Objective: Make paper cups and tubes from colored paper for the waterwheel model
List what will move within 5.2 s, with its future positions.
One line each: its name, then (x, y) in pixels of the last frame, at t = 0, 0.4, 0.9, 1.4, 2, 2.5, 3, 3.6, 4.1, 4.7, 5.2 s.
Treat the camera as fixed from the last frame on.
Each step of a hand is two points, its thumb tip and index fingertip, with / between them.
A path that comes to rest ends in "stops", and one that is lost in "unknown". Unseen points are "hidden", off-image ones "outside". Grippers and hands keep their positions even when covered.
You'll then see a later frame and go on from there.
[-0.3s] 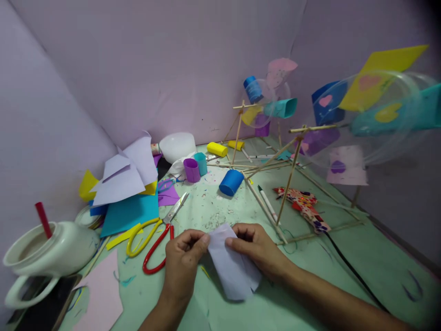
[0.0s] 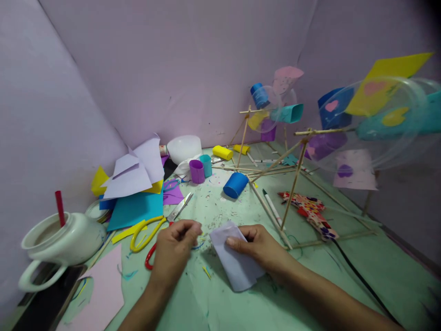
lavender paper tube: (236, 257) (234, 258) (237, 257) (243, 245) (243, 249) (243, 254) (244, 257) (243, 256) (241, 259) (238, 269) (236, 267)
red and yellow handled scissors: (163, 228) (169, 224) (164, 231) (176, 234) (194, 250) (197, 252) (196, 252) (197, 255) (196, 257) (202, 258) (201, 259)
left hand: (201, 227)/(200, 232) (171, 231)/(173, 228) (152, 247)/(159, 222) (185, 235)/(187, 221) (181, 257)/(196, 227) (187, 258)/(201, 230) (187, 256)/(202, 231) (191, 261)/(206, 239) (190, 263)/(206, 243) (197, 264)/(209, 244) (196, 262)/(209, 245)
right hand: (225, 242)/(224, 249) (225, 241)/(223, 244) (228, 241)/(224, 239) (234, 232)/(230, 232) (234, 238)/(229, 237) (232, 245)/(229, 245) (232, 243)/(228, 246) (232, 241)/(232, 246) (229, 241)/(229, 246) (228, 255)/(223, 257) (228, 252)/(234, 261)

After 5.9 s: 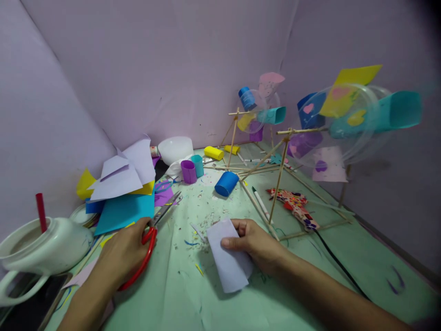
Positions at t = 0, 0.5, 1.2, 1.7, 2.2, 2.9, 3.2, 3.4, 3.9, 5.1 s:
lavender paper tube: (229, 257) (225, 260) (222, 278) (216, 268) (203, 253) (199, 231) (201, 233) (204, 234) (205, 261) (213, 250)
left hand: (153, 234)/(154, 227) (152, 233)/(148, 218) (212, 252)/(202, 266) (204, 252)/(200, 264) (180, 256)/(184, 256) (186, 230)/(180, 233) (188, 231)/(184, 237) (191, 234)/(188, 244) (209, 298)/(206, 226) (174, 262)/(192, 249)
right hand: (221, 245)/(215, 230) (218, 249)/(213, 224) (217, 250)/(220, 247) (218, 256)/(214, 239) (215, 259)/(214, 231) (219, 244)/(208, 229) (225, 260)/(201, 235) (222, 253)/(201, 232) (217, 246)/(204, 244) (220, 238)/(209, 235)

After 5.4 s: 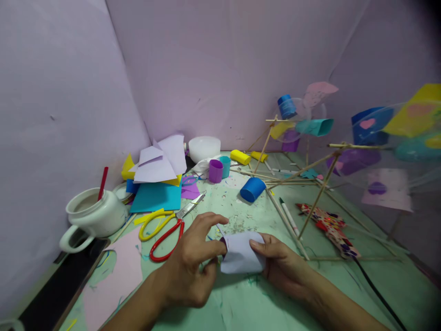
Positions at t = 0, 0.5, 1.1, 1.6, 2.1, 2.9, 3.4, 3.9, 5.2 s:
lavender paper tube: (243, 253) (244, 258) (246, 259) (242, 254) (240, 250) (252, 249) (250, 242) (245, 233) (232, 237)
left hand: (208, 260)/(228, 259) (212, 274)/(222, 278) (215, 262)/(208, 266) (220, 264)/(214, 273) (213, 262)/(209, 270) (221, 242)/(211, 265) (219, 241)/(216, 241) (211, 224)/(208, 235) (240, 245)/(239, 229)
right hand: (248, 245)/(236, 240) (252, 250)/(241, 246) (255, 246)/(248, 248) (251, 248)/(241, 248) (249, 248)/(242, 250) (263, 239)/(256, 241) (261, 235)/(253, 234) (255, 233)/(249, 235) (256, 247)/(253, 225)

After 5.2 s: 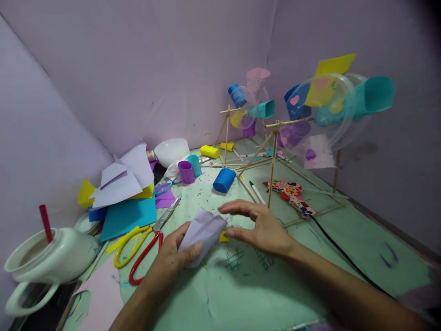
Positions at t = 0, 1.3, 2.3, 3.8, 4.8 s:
lavender paper tube: (202, 236) (171, 228) (209, 258) (206, 256) (193, 243)
blue paper cup: (224, 180) (220, 184) (240, 254) (225, 250) (217, 195)
left hand: (207, 243)/(210, 226) (168, 229)/(165, 223) (220, 285)/(211, 238) (220, 277)/(211, 262) (197, 260)/(199, 228)
right hand: (224, 238)/(219, 219) (211, 176)/(215, 168) (242, 274)/(251, 222) (231, 279)/(224, 238) (217, 200)/(221, 199)

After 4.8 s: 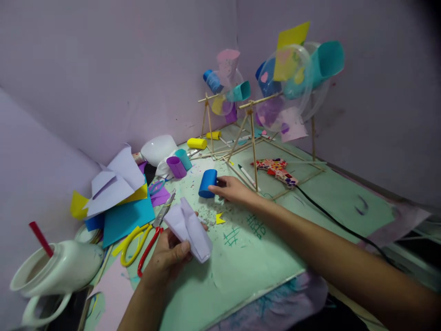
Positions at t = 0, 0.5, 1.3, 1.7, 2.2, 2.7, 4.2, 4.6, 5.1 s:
lavender paper tube: (188, 229) (199, 235) (189, 205) (194, 223) (208, 234) (213, 231) (221, 251) (214, 249) (198, 208)
red and yellow handled scissors: (150, 234) (150, 234) (150, 234) (150, 234) (150, 234) (155, 231) (185, 233) (180, 233) (163, 233)
left hand: (192, 242)/(193, 215) (193, 241)/(207, 225) (182, 227)/(186, 214) (192, 228)/(196, 225) (203, 227)/(200, 253) (150, 249)/(153, 236) (202, 236)/(187, 217) (196, 233)/(181, 215) (186, 224)/(171, 212)
right hand: (208, 188)/(212, 186) (209, 203)/(198, 198) (203, 202)/(212, 208) (200, 216)/(201, 206) (200, 219)/(200, 223) (202, 218)/(206, 222) (202, 238)/(205, 237) (203, 242)/(202, 235) (200, 215)/(199, 207)

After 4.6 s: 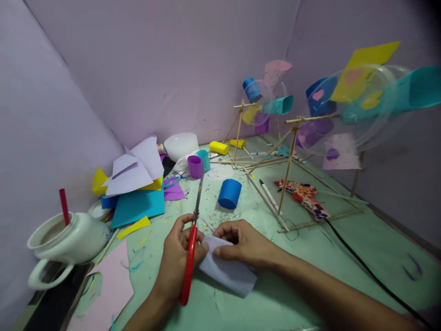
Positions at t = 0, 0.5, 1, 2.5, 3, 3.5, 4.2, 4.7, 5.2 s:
lavender paper tube: (226, 266) (216, 216) (219, 222) (211, 245) (213, 246) (217, 256) (213, 236) (216, 240) (205, 225)
red and yellow handled scissors: (193, 237) (177, 233) (168, 226) (160, 233) stops
left hand: (210, 242)/(195, 217) (201, 230)/(185, 211) (169, 224)/(164, 215) (200, 243)/(210, 241) (206, 246)/(212, 252) (212, 248)/(217, 237) (203, 236)/(207, 241) (207, 238)/(206, 245) (220, 240)/(219, 226)
right hand: (216, 254)/(214, 245) (220, 225)/(217, 215) (224, 224)/(217, 217) (222, 237)/(219, 237) (220, 242)/(215, 242) (223, 234)/(219, 240) (211, 254)/(207, 226) (212, 249)/(208, 243) (215, 255)/(206, 214)

